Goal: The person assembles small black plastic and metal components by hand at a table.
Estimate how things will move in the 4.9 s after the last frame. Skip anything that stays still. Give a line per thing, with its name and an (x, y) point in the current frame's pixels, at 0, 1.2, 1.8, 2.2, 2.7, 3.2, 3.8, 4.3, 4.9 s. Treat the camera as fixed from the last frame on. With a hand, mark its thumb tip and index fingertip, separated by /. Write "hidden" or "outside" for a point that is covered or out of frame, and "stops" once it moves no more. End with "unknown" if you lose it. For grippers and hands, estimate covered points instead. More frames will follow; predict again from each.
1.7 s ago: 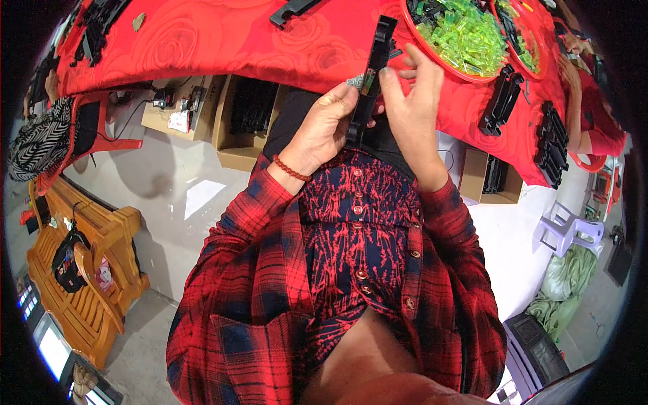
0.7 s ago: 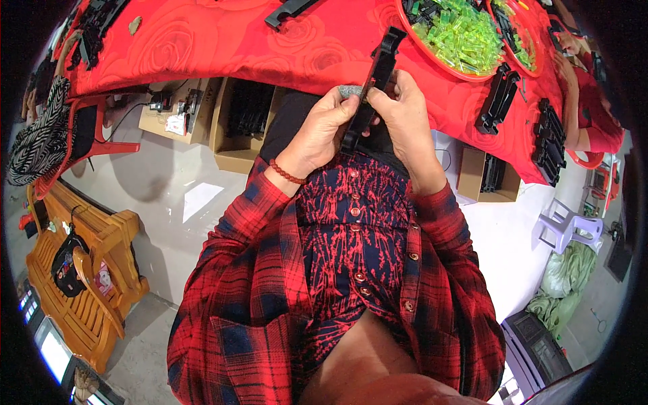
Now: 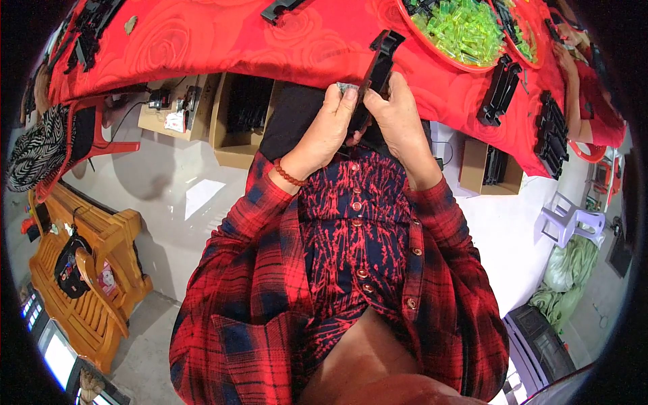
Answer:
long black plastic spirit level frame: (371, 86) (372, 81) (376, 82) (375, 80) (374, 112) (363, 71) (355, 88) (355, 89) (351, 82)
left hand: (350, 89)/(362, 97) (349, 85)/(361, 86) (355, 94)/(354, 86) (357, 96)/(348, 83) (359, 87)/(378, 102) (295, 60)/(332, 42) (316, 63)/(363, 69) (318, 63)/(371, 77) (309, 62)/(350, 52)
right hand: (362, 87)/(370, 86) (361, 89)/(367, 83) (372, 86)/(370, 81) (372, 86)/(368, 77) (411, 107)/(426, 59) (403, 117)/(421, 99) (347, 172)/(372, 115) (343, 173)/(367, 113) (367, 145)/(390, 107)

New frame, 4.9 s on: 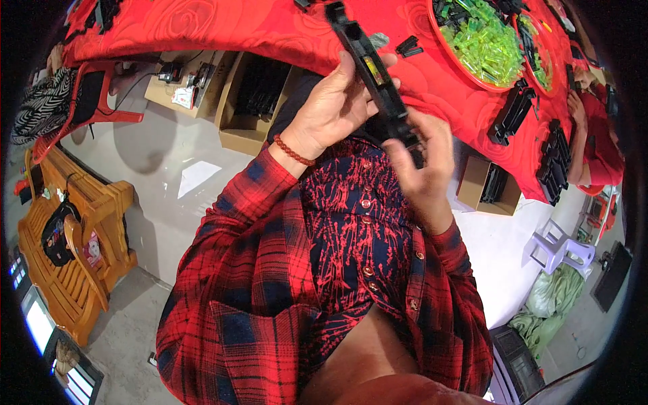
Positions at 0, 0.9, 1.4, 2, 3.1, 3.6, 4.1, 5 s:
long black plastic spirit level frame: (377, 79) (352, 81) (349, 75) (350, 76) (361, 77) (366, 80) (358, 74) (364, 75)
small flat black strip: hidden (410, 53) (410, 53) (410, 50) (415, 58) (407, 63) (398, 85) (392, 100)
left hand: (338, 52)/(378, 50) (338, 74)/(367, 96) (328, 68)/(356, 78) (333, 70)/(358, 71) (339, 68)/(373, 80) (346, 69)/(379, 84) (362, 78)/(380, 80) (381, 91)/(385, 85)
right hand: (382, 143)/(412, 109) (430, 47)/(430, 41) (407, 40)/(416, 38) (407, 53)/(417, 43) (428, 65)/(424, 51) (425, 70)/(418, 57) (416, 86)/(407, 74) (407, 86)/(406, 90)

